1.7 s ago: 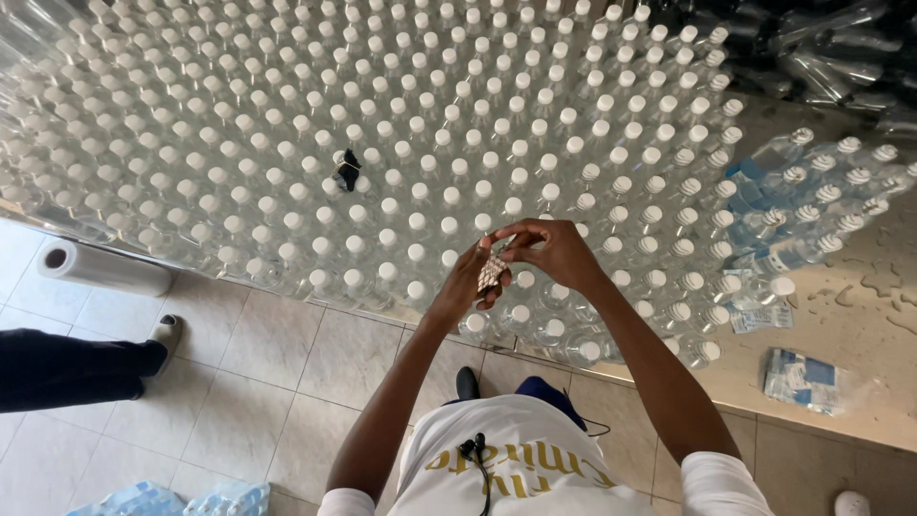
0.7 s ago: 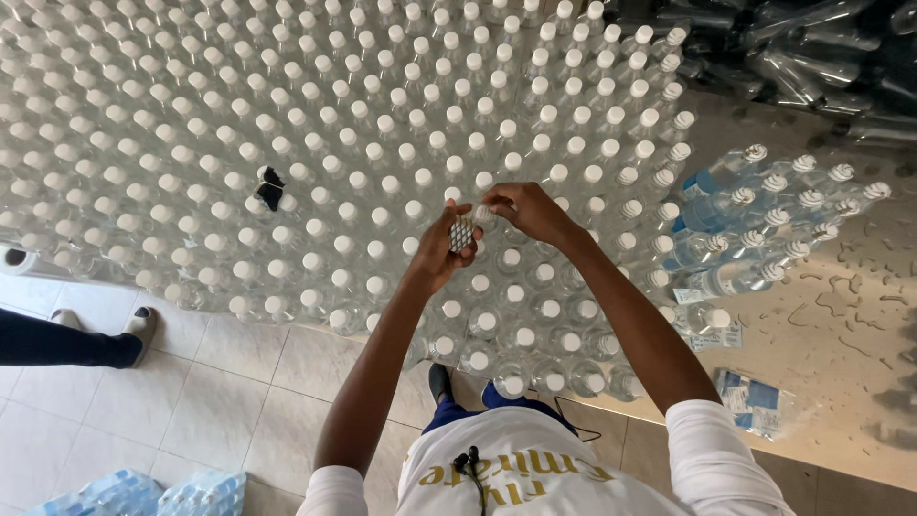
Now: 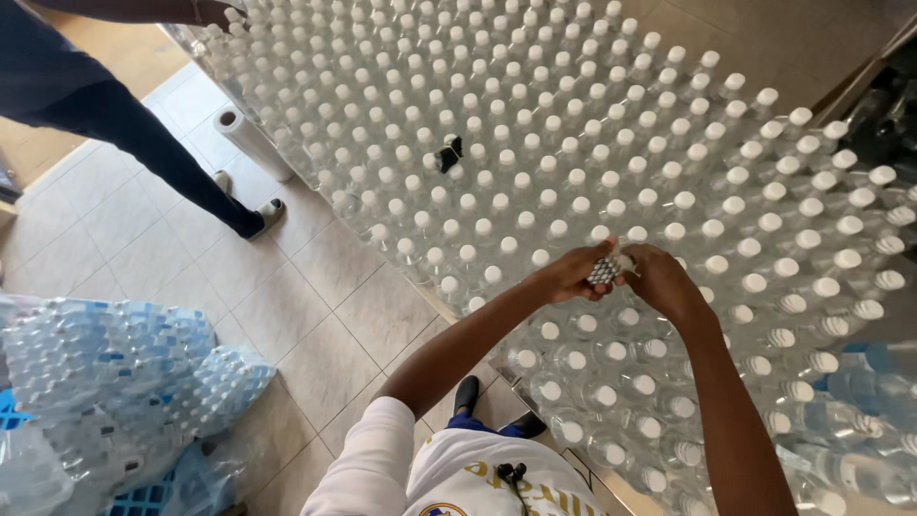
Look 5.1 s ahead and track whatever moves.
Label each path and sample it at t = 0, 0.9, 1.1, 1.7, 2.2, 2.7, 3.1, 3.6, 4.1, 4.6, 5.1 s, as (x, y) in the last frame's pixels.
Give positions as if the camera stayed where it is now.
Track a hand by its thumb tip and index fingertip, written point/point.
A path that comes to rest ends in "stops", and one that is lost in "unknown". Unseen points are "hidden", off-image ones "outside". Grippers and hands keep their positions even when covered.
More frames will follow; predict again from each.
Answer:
stack of patterned cap seals: (603, 271) (524, 284) (515, 283) (508, 265) (567, 259) (609, 242) (604, 245) (519, 264) (487, 297) (485, 321) (439, 347)
clear plastic cap seal: hidden (543, 261) (532, 264) (670, 223) (637, 227) (629, 225) (631, 238) (631, 238) hidden hidden hidden
clear plastic cap seal: hidden hidden hidden hidden hidden hidden hidden hidden hidden (505, 297) (469, 333)
left hand: (614, 239)/(623, 261) (531, 245)/(557, 260) (518, 248)/(543, 259) (507, 231)/(529, 238) (572, 223)/(586, 237) (620, 208)/(630, 231) (615, 213)/(627, 229) (513, 231)/(539, 239) (482, 255)/(513, 254) (483, 286)/(511, 286) (437, 311)/(467, 315)
right hand: (620, 275)/(617, 252) (540, 277)/(541, 255) (530, 275)/(531, 253) (673, 226)/(675, 207) (644, 219)/(637, 206) (636, 236)/(630, 213) (628, 246)/(622, 222) (629, 252)/(622, 228) (497, 289)/(500, 263) (510, 306)/(514, 284) (481, 330)/(474, 314)

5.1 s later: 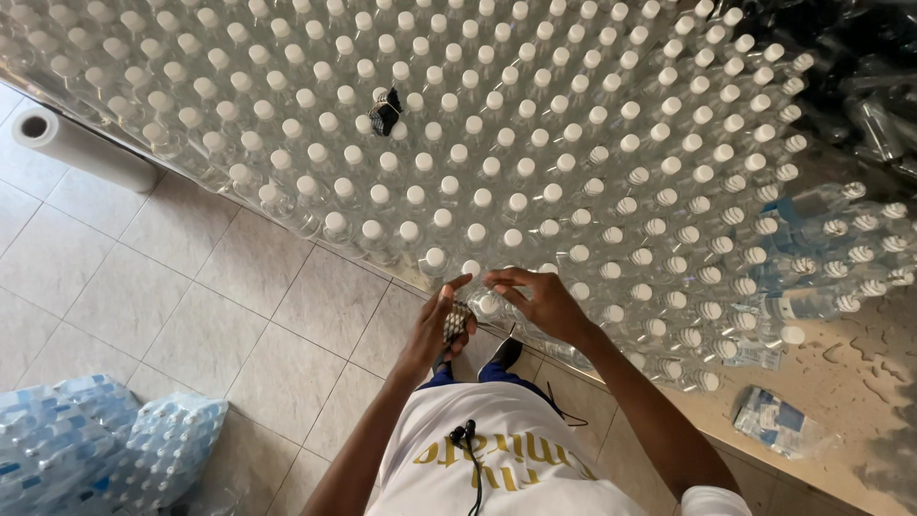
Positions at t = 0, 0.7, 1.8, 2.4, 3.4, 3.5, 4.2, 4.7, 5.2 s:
stack of patterned cap seals: (456, 321) (467, 349) (470, 354) (495, 373) (475, 303) (478, 305) (489, 307) (477, 301) (501, 319)
left hand: (445, 284)/(470, 279) (468, 326)/(480, 306) (462, 325)/(467, 306) (479, 347)/(496, 311) (472, 266)/(492, 270) (478, 266)/(497, 273) (490, 270)/(507, 301) (462, 269)/(475, 254) (498, 280)/(514, 264)
right hand: (497, 290)/(484, 276) (494, 321)/(484, 297) (489, 322)/(473, 300) (499, 383)/(489, 346) (517, 275)/(504, 261) (518, 277)/(508, 266) (514, 290)/(496, 265) (498, 304)/(490, 281) (509, 311)/(508, 278)

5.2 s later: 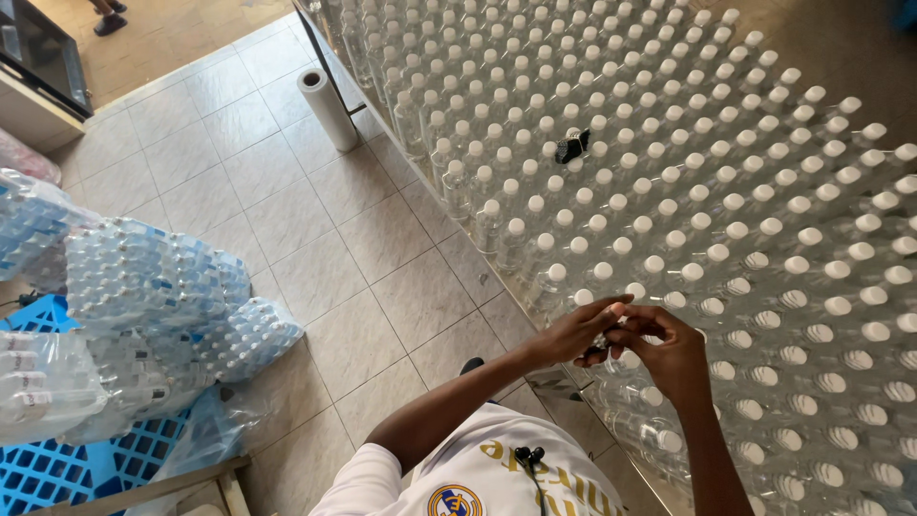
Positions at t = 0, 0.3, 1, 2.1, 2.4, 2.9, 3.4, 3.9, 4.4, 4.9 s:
stack of patterned cap seals: (600, 343) (604, 338) (589, 290) (608, 305) (611, 306) (609, 306) (598, 301) (597, 292) (613, 300) (617, 280)
clear plastic cap seal: hidden hidden (654, 280) (638, 291) (637, 292) (632, 293) hidden hidden hidden hidden
left hand: (616, 303)/(634, 303) (619, 303)/(634, 305) (602, 256)/(614, 269) (627, 277)/(630, 290) (631, 276)/(638, 293) (626, 283)/(631, 303) (616, 270)/(625, 290) (608, 256)/(617, 271) (632, 266)/(649, 277) (632, 245)/(639, 258)
right hand: (610, 339)/(624, 311) (620, 336)/(630, 312) (659, 284)/(660, 268) (642, 301)/(638, 279) (634, 308)/(629, 288) (626, 301)/(630, 294) (625, 307)/(625, 279) (632, 290)/(631, 269) (625, 294)/(634, 268) (677, 255)/(686, 240)

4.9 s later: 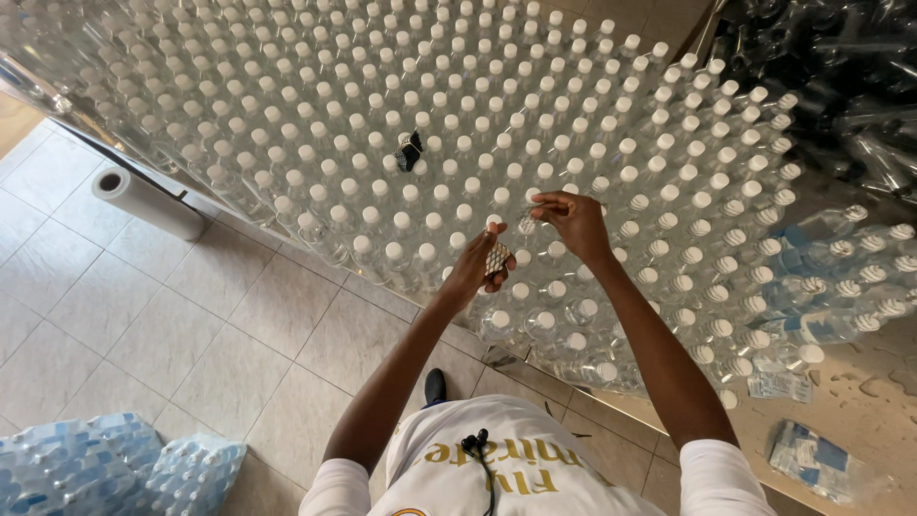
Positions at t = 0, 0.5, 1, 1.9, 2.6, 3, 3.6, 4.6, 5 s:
stack of patterned cap seals: (496, 259) (505, 245) (510, 244) (512, 253) (485, 248) (496, 256) (529, 241) (523, 218) (539, 217)
left hand: (491, 225)/(505, 230) (503, 208)/(518, 222) (514, 212)/(527, 230) (518, 217)/(528, 227) (481, 220)/(498, 230) (491, 210)/(515, 229) (527, 194)/(562, 229) (525, 182)/(540, 201) (541, 178)/(554, 203)
right hand: (532, 214)/(533, 198) (527, 212)/(522, 207) (528, 229)/(521, 206) (527, 239)/(518, 222) (516, 235)/(507, 212) (497, 246)/(499, 226) (540, 225)/(534, 195) (553, 200)/(552, 179) (560, 208)/(551, 193)

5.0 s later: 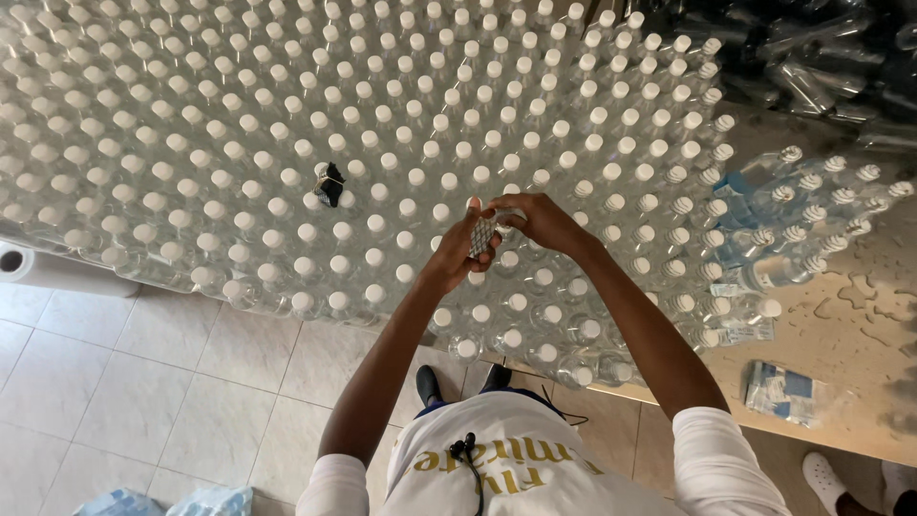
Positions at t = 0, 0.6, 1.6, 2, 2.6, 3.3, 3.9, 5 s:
stack of patterned cap seals: (481, 236) (480, 239) (462, 240) (450, 249) (458, 252) (483, 206) (495, 204) (303, 211)
left hand: (474, 198)/(495, 215) (473, 200)/(489, 215) (452, 203)/(471, 217) (444, 215)/(464, 224) (444, 205)/(474, 214) (470, 168)/(496, 184) (491, 163)/(506, 184) (287, 178)/(307, 172)
right hand: (501, 223)/(489, 208) (499, 216)/(485, 207) (512, 234)/(493, 214) (508, 235)/(485, 216) (467, 243)/(460, 212) (504, 177)/(498, 169) (522, 199)/(509, 180) (509, 179)/(513, 189)

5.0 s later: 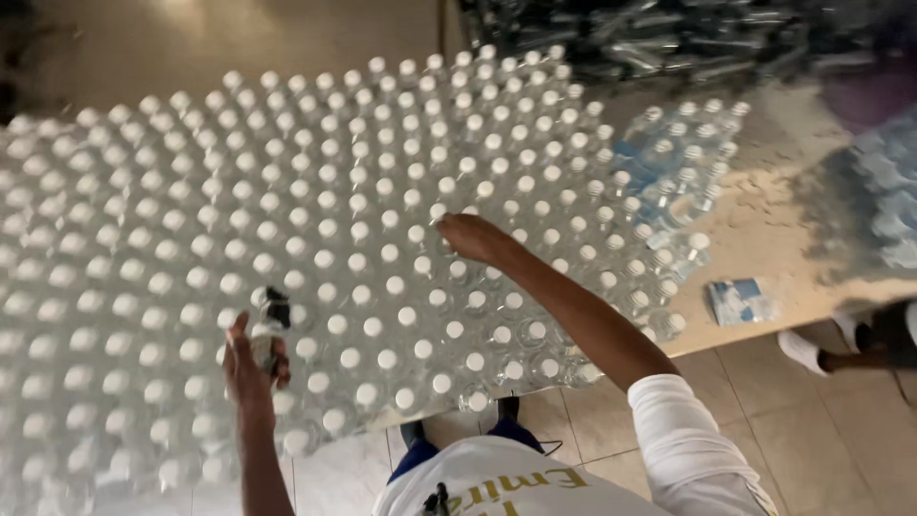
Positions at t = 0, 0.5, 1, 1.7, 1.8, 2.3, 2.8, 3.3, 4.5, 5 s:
stack of patterned cap seals: (262, 351) (258, 318) hidden hidden hidden hidden (421, 382) outside (365, 463) (395, 431)
dark rubber-banded bundle of cap seals: (275, 307) (275, 307) (282, 314) (441, 210) (456, 192) (473, 178) stops
clear plastic cap seal: hidden hidden hidden hidden hidden hidden hidden hidden (465, 385) (433, 383)
left hand: (233, 328)/(248, 311) (284, 305)/(254, 308) (290, 308)/(281, 329) (436, 213)/(425, 230) (457, 195)/(440, 208) (476, 187)/(451, 168) (420, 351)/(455, 347) (341, 479)/(371, 498) (357, 430)/(398, 415) (389, 396)/(413, 378)
right hand: (444, 232)/(452, 239) (462, 244)/(452, 247) (461, 250)/(445, 245) (593, 286)/(589, 264) (636, 319)/(633, 298) (679, 370)/(678, 351) (479, 415)/(478, 393) outside (466, 392)/(467, 382) (434, 383)/(432, 369)

